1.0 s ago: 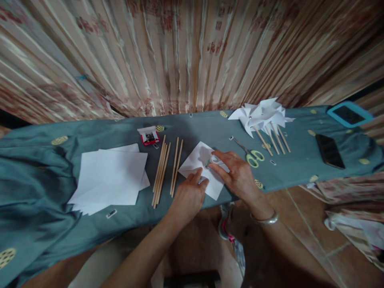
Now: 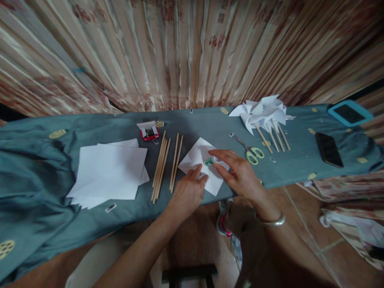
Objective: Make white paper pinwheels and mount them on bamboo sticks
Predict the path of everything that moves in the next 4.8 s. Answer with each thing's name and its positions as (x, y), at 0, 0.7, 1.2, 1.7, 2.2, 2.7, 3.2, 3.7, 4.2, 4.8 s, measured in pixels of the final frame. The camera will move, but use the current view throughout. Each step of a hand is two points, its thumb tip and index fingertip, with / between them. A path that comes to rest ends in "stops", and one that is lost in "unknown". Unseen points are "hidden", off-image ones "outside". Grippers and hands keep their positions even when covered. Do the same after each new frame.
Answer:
green and white glue stick: (211, 161) (210, 159) (210, 160) (212, 161) (221, 153) (232, 150) (232, 158) (222, 159) (215, 161) (214, 162)
left hand: (202, 184)/(206, 178) (202, 185)/(206, 179) (202, 185)/(206, 178) (201, 184)/(205, 178) (201, 184)/(206, 179) (199, 171)/(201, 157) (204, 184)/(214, 177) (205, 188)/(214, 182) stops
right hand: (215, 163)/(206, 153) (212, 162)/(206, 152) (213, 163)/(206, 152) (215, 164)/(206, 154) (220, 149)/(221, 148) (239, 147)/(232, 149) (239, 159)/(237, 152) (225, 159)/(224, 152) (218, 162)/(213, 149) (216, 161)/(207, 150)

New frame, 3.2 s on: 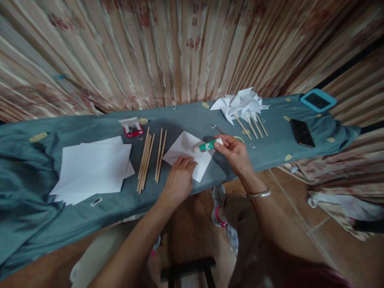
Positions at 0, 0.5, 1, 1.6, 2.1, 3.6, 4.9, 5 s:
green and white glue stick: (209, 146) (202, 148) (194, 150) (193, 151) (194, 151) (194, 151) (188, 152) (190, 154)
left hand: (187, 173)/(198, 166) (190, 177)/(198, 171) (187, 177)/(198, 172) (188, 178)/(199, 172) (187, 178)/(199, 171) (187, 179)/(199, 172) (168, 145)/(179, 144) (169, 146)/(179, 144)
right hand: (214, 144)/(215, 140) (204, 147)/(204, 141) (197, 150)/(191, 139) (195, 149)/(186, 140) (196, 152)/(187, 143) (196, 152)/(188, 145) (197, 152)/(199, 149) (196, 153)/(199, 149)

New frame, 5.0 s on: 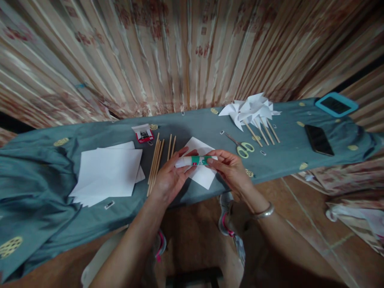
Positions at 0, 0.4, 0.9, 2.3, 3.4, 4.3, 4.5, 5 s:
green and white glue stick: (200, 161) (196, 164) (187, 171) (148, 163) stops
white glue stick cap: (182, 162) (182, 162) (173, 158) (150, 154) stops
left hand: (180, 152)/(189, 150) (185, 156)/(182, 143) (185, 157)/(178, 137) (151, 161)/(142, 151) (199, 178)/(201, 172) (205, 185)/(202, 170) (206, 186)/(204, 167) (208, 191)/(207, 168)
right hand: (207, 160)/(209, 156) (200, 171)/(201, 161) (194, 173)/(189, 167) (214, 183)/(208, 169) (211, 183)/(205, 170) (211, 166)/(206, 159) (209, 166)/(206, 165) (211, 168)/(206, 164)

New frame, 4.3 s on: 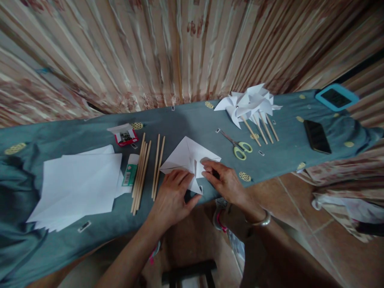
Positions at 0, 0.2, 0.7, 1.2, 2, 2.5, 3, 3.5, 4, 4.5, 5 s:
left hand: (199, 195)/(195, 177) (199, 196)/(197, 174) (202, 202)/(201, 176) (202, 202)/(200, 177) (201, 201)/(203, 179) (201, 204)/(202, 175) (201, 203)/(203, 172) (202, 203)/(203, 171) (202, 202)/(202, 173) (201, 201)/(201, 173) (199, 197)/(201, 172)
right hand: (205, 173)/(199, 164) (203, 173)/(199, 172) (205, 175)/(199, 170) (204, 178)/(200, 171) (202, 170)/(201, 163) (202, 169)/(201, 161) (202, 169)/(201, 163) (202, 169)/(199, 162) (201, 171)/(191, 154) (212, 156)/(205, 146) (204, 153)/(204, 142)

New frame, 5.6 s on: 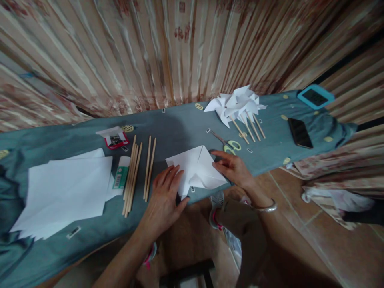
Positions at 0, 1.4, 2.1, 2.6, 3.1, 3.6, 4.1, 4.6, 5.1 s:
left hand: (186, 195)/(185, 172) (192, 194)/(197, 191) (188, 188)/(194, 176) (189, 195)/(184, 176) (185, 183)/(188, 179) (184, 179)/(187, 176) stops
right hand: (212, 166)/(210, 155) (210, 190)/(202, 188) (206, 182)/(202, 174) (209, 189)/(204, 185) (209, 190)/(202, 185) (208, 188)/(202, 185) (209, 188)/(200, 181) (204, 200)/(195, 177) (201, 198)/(193, 177)

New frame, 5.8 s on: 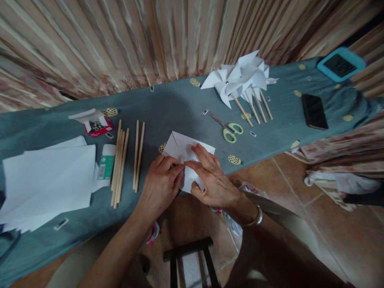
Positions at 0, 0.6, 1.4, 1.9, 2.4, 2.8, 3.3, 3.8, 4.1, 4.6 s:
left hand: (181, 170)/(185, 170) (179, 173)/(184, 171) (181, 172)/(184, 171) (180, 172)/(185, 171) (181, 172)/(187, 166) (181, 172)/(188, 167) (182, 173)/(189, 166) (184, 172)/(191, 167) (185, 172)/(191, 167) (190, 169)/(192, 166)
right hand: (194, 183)/(184, 164) (203, 174)/(201, 172) (200, 170)/(198, 170) (200, 169)/(200, 170) (199, 167)/(199, 169) (199, 168)/(198, 169) (199, 167)/(199, 168) (207, 167)/(197, 163) (210, 170)/(201, 164) (207, 161)/(199, 148)

